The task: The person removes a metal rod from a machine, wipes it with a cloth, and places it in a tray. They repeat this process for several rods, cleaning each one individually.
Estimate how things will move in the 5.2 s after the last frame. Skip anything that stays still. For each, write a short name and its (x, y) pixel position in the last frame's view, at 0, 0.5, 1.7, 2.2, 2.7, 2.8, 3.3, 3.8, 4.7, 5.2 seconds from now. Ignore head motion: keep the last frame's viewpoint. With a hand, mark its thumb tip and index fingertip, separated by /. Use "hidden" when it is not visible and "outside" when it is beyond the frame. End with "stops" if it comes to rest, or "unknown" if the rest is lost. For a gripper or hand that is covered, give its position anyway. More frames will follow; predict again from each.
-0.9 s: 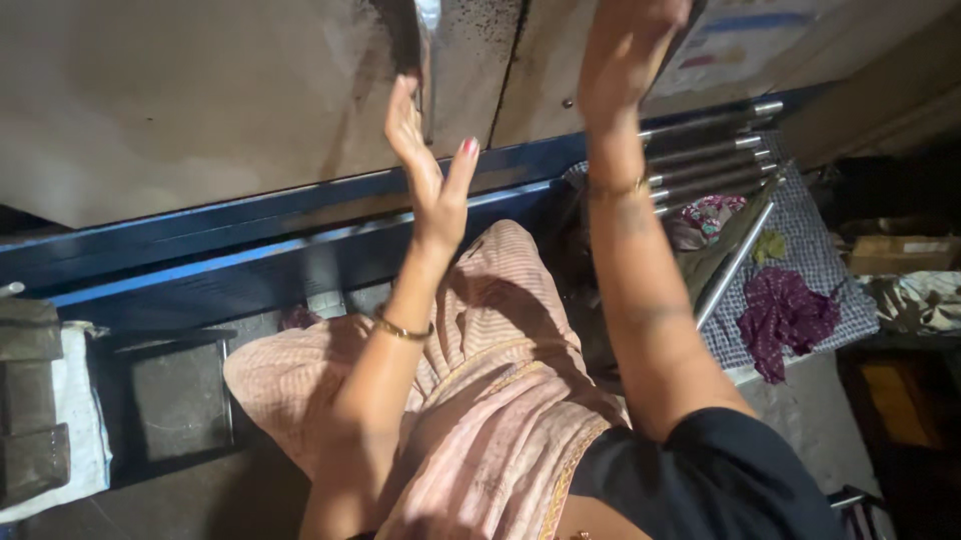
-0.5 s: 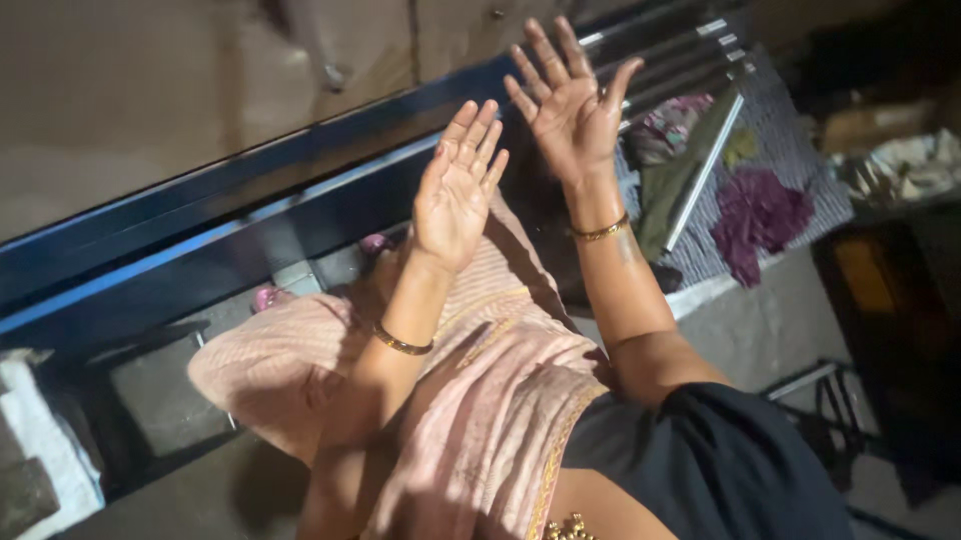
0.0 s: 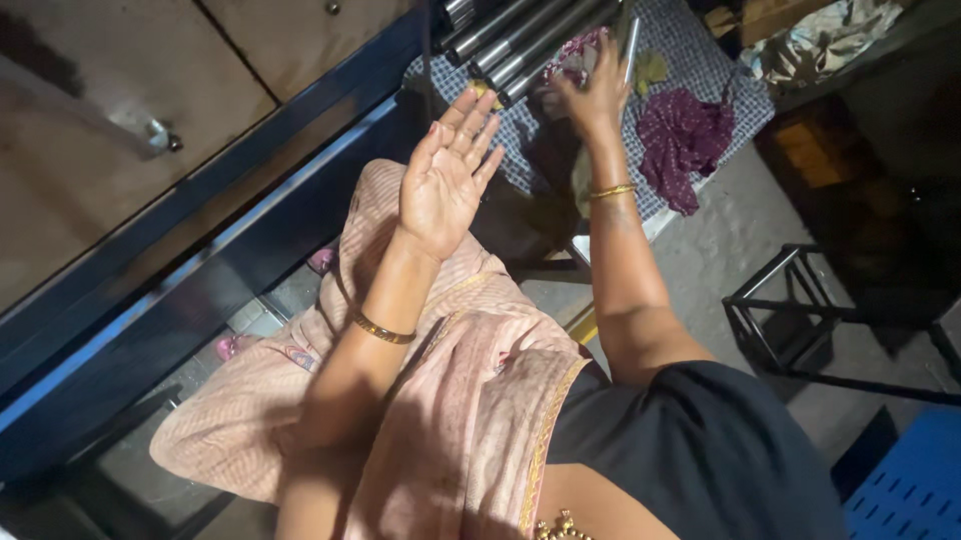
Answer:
magenta floral and grey cloth: (578, 63) (612, 3) (338, 154) (398, 62) (337, 172) (337, 209) (342, 129) (301, 185) (333, 185) (276, 193)
shiny metal rod: (631, 67) (631, 67) (631, 67) (631, 67) (631, 67) (631, 67) (631, 67) (631, 67) (617, 113) (644, 115)
left hand: (436, 127)/(473, 92) (414, 123)/(440, 85) (305, 132)/(304, 104) (390, 153)/(399, 95) (240, 175)/(316, 95) (210, 180)/(277, 82) (218, 193)/(240, 61) (247, 156)/(270, 108) (288, 164)/(278, 103) (238, 168)/(234, 101)
right hand: (554, 77)/(594, 28) outside (361, 193)/(348, 131) (447, 74)/(412, 86) (370, 220)/(363, 209) (373, 259)/(367, 249) (384, 223)/(375, 216) (387, 199)/(325, 161) (605, 128)/(628, 124) (636, 109)/(621, 115)

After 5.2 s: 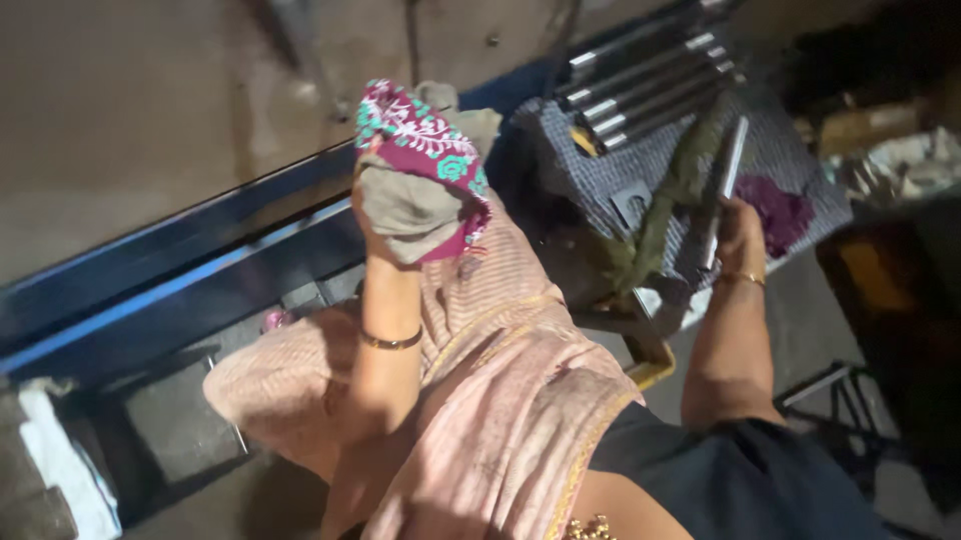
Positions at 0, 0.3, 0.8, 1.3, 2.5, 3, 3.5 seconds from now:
magenta floral and grey cloth: (423, 170) (381, 162) (314, 201) (387, 183) (213, 274) (134, 348) (280, 225)
shiny metal rod: (724, 195) (752, 176) (722, 72) (401, 108) (281, 297) (275, 228) (250, 255)
left hand: (391, 146)/(399, 95) (350, 136)/(342, 77) (313, 160)/(296, 110) (391, 168)/(353, 124) (129, 259)/(44, 246) (75, 348)/(9, 305) (194, 205)/(178, 197)
right hand: (717, 188)/(702, 191) (728, 187)/(737, 188) (715, 115)/(713, 109) (467, 181)/(458, 141) (424, 292)/(402, 258) (418, 275)/(391, 241) (429, 166)/(380, 189)

